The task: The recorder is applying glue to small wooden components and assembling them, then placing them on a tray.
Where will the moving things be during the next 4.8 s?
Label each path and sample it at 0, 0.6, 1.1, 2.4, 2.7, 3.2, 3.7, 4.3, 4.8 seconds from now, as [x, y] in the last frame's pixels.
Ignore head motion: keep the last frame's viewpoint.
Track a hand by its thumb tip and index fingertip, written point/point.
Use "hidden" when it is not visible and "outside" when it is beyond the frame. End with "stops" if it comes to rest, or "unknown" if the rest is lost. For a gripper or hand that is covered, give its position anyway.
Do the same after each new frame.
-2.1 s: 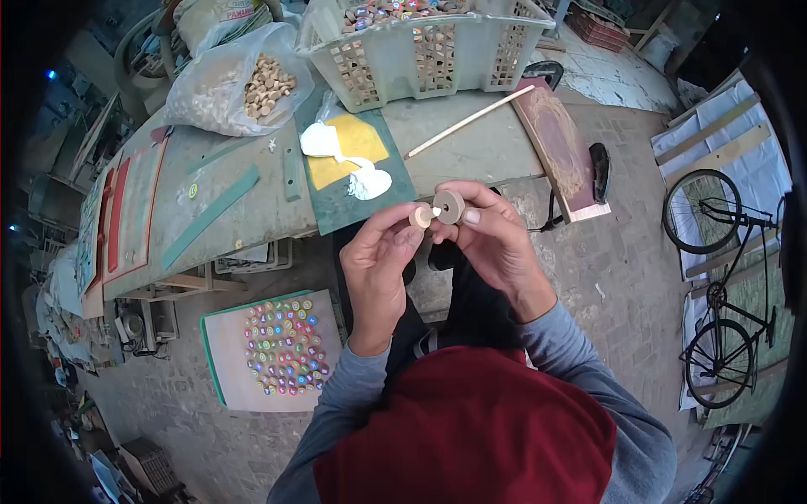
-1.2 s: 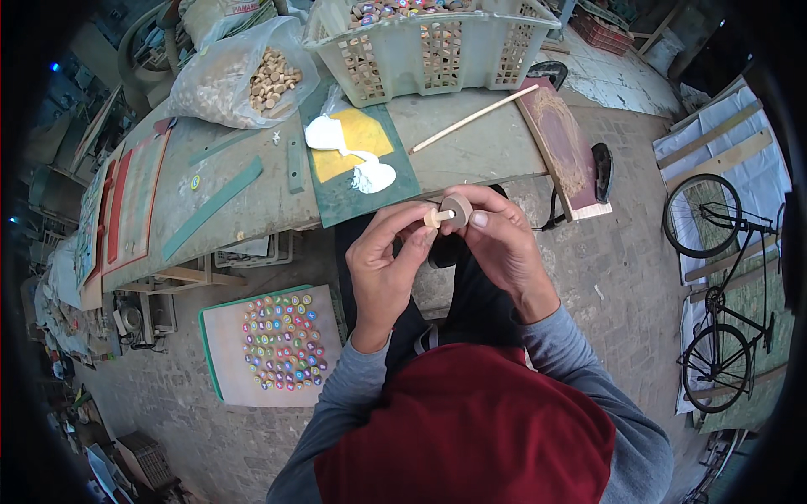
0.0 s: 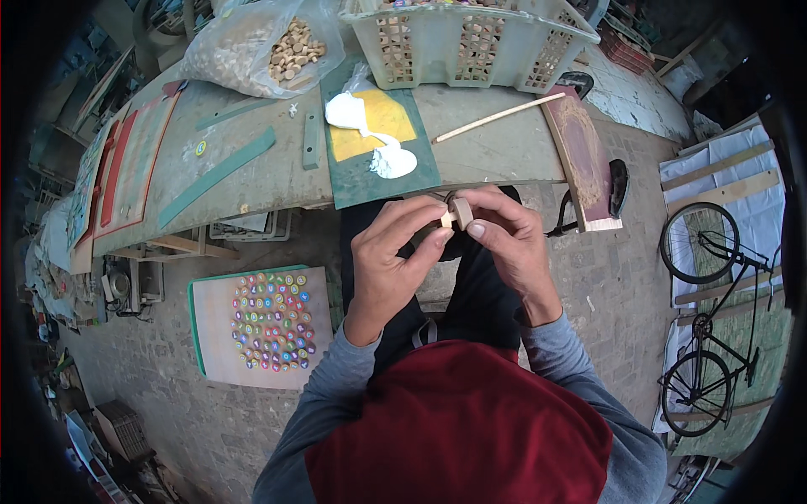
wooden disc with purple sticker: [462, 213] [405, 251] [274, 277] [227, 312] [228, 327] [235, 353] [243, 360] stops
small wooden peg: [448, 219] [335, 264] [270, 291] [222, 322] hidden hidden hidden hidden hidden
left hand: [439, 229]/[439, 205] [399, 265]/[406, 230] [248, 283]/[275, 265] [213, 317]/[222, 289] [215, 334]/[220, 312] [227, 354]/[228, 348] [239, 359]/[239, 358] [263, 336]/[257, 335] [266, 334]/[259, 334]
right hand: [468, 229]/[460, 195] [424, 261]/[421, 199] [517, 230]/[511, 219] [442, 210]/[428, 218] [416, 226]/[406, 235] [514, 214]/[511, 204] stops

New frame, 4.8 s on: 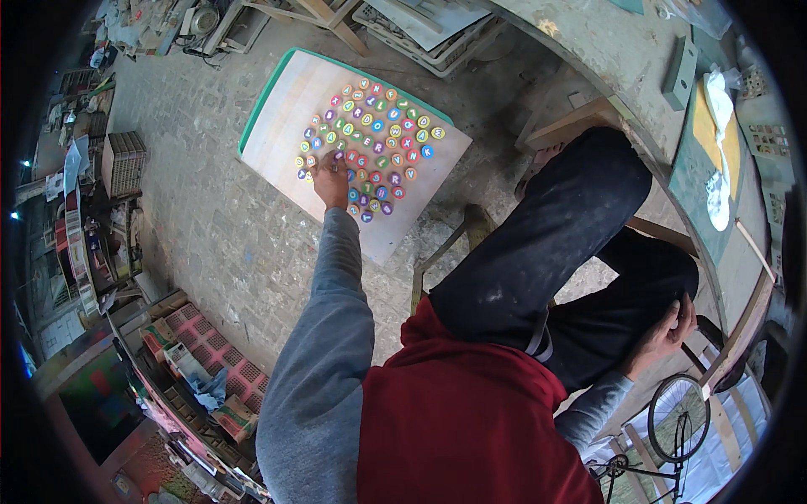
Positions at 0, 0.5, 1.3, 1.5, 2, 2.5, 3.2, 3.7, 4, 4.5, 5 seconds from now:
left hand: [342, 157]/[335, 152] [343, 160]/[334, 154] [333, 34]/[330, 20] unknown
right hand: [678, 303]/[686, 293] [677, 304]/[684, 295] [669, 286]/[678, 274] [658, 267]/[668, 256] [659, 274]/[669, 265] [679, 317]/[694, 306] unknown

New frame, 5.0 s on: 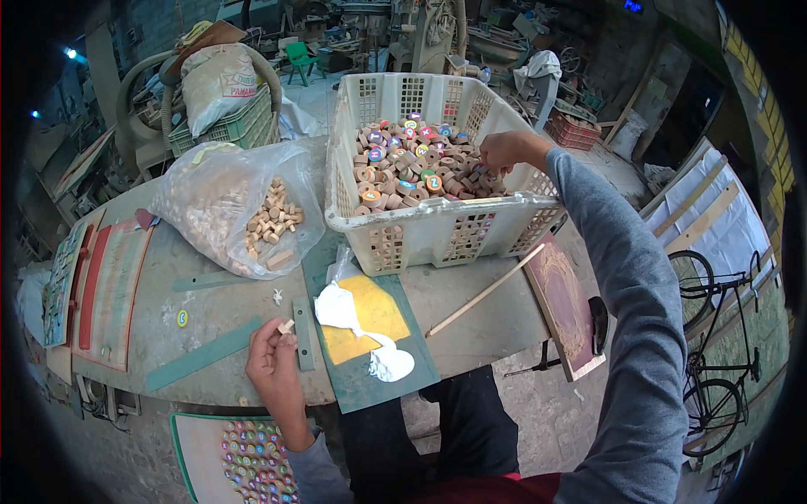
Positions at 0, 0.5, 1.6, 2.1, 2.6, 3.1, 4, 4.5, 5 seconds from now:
small wooden peg: [286, 326] [284, 323] [273, 314] [273, 314] [274, 314] [277, 313] [282, 313] [277, 313] [308, 323]
wooden disc with yellow-green sticker: hidden [479, 110] [562, 298] [550, 269] [548, 271] [551, 269] [548, 265] [550, 271] [552, 270]
left hand: [285, 338]/[279, 319] [285, 337]/[278, 316] [274, 325]/[267, 306] [273, 327]/[267, 307] [273, 327]/[267, 307] [276, 325]/[270, 305] [281, 324]/[275, 304] [276, 325]/[270, 306] [305, 337]/[298, 315]
right hand: [495, 174]/[492, 171] [488, 113]/[471, 101] [568, 305]/[563, 291] [554, 275]/[552, 266] stops

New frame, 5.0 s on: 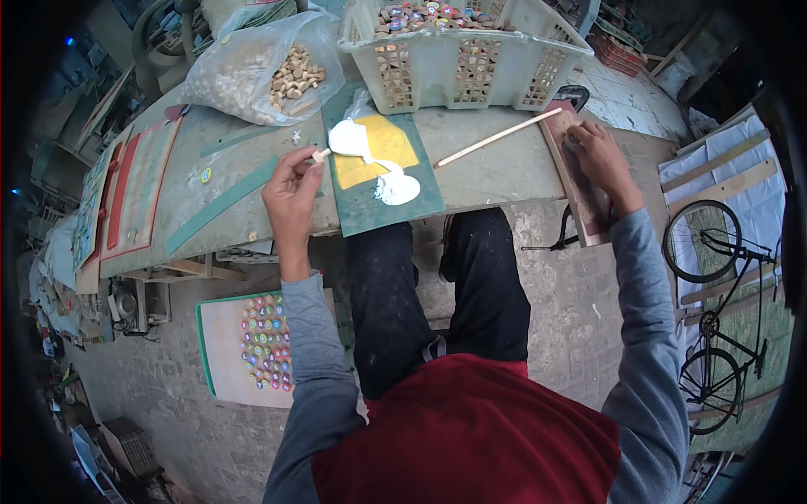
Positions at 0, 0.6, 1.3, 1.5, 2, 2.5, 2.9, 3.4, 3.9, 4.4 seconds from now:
small wooden peg: [320, 155] [367, 174] [368, 166] [371, 161] [445, 195] [456, 201] [458, 205] [459, 209] [450, 211] [398, 262]
wooden disc with yellow-green sticker: [571, 139] [620, 177] [590, 188] [550, 195] [475, 198] [476, 198] [474, 201] [473, 205] [466, 207] [411, 253]
left hand: [317, 168]/[311, 148] [362, 185]/[363, 166] [363, 178]/[365, 161] [367, 173]/[369, 152] [436, 208]/[433, 184] [443, 214]/[443, 189] [446, 219]/[448, 193] [443, 223]/[452, 198] [441, 225]/[448, 200] [414, 267]/[407, 225]
right hand: [576, 144]/[574, 136] [623, 190]/[621, 169] [590, 204]/[592, 178] [553, 211]/[554, 180] [497, 209]/[475, 180] [497, 209]/[477, 178] [494, 213]/[477, 178] [485, 220]/[474, 182] [473, 226]/[465, 188] [428, 270]/[427, 181]

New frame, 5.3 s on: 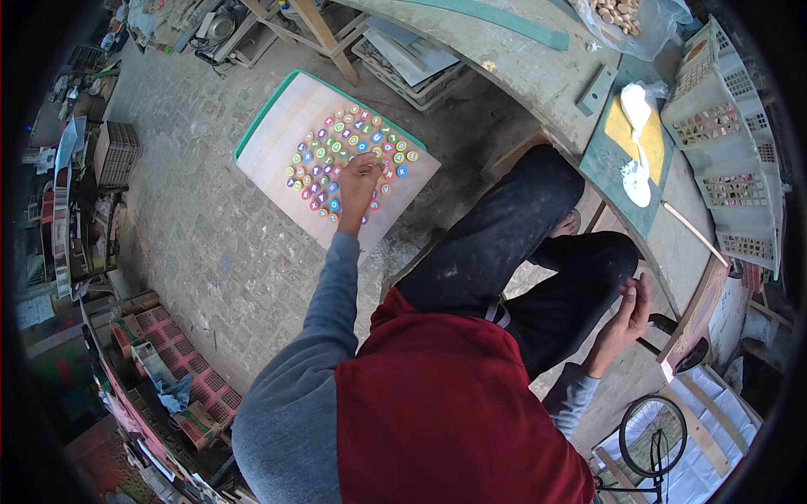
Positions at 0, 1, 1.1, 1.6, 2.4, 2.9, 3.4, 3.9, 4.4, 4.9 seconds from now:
left hand: [380, 164]/[378, 155] [419, 171]/[411, 150] [420, 168]/[412, 149] [464, 185]/[470, 188] [412, 182]/[418, 180] [405, 172]/[412, 181] [424, 185]/[422, 180] [441, 187]/[436, 173] [440, 199]/[438, 179] [441, 197]/[440, 179]
right hand: [633, 289]/[642, 275] [612, 284]/[615, 276] [614, 285]/[617, 277] [611, 287]/[615, 278] [611, 286]/[615, 278] [615, 292]/[619, 285] [615, 298]/[616, 288] [594, 309]/[594, 299] [597, 310]/[598, 301] [593, 306]/[592, 298]

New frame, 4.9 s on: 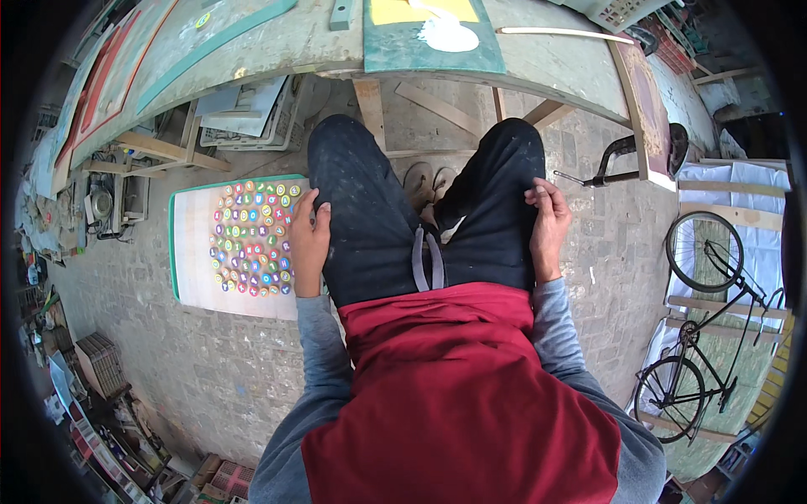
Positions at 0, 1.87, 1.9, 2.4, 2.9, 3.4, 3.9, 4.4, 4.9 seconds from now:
left hand: [325, 205]/[316, 192] [304, 200]/[312, 189] [310, 199]/[317, 189] [330, 201]/[335, 190] [337, 195]/[341, 184] [349, 196]/[351, 184] [346, 182]/[346, 176] outside outside
right hand: [541, 187]/[535, 180] [517, 177]/[510, 170] [526, 184]/[519, 176] [526, 197]/[524, 188] [510, 195]/[508, 187] [502, 197]/[499, 188] [511, 191]/[505, 184] [495, 183]/[488, 177] [517, 189]/[508, 182]

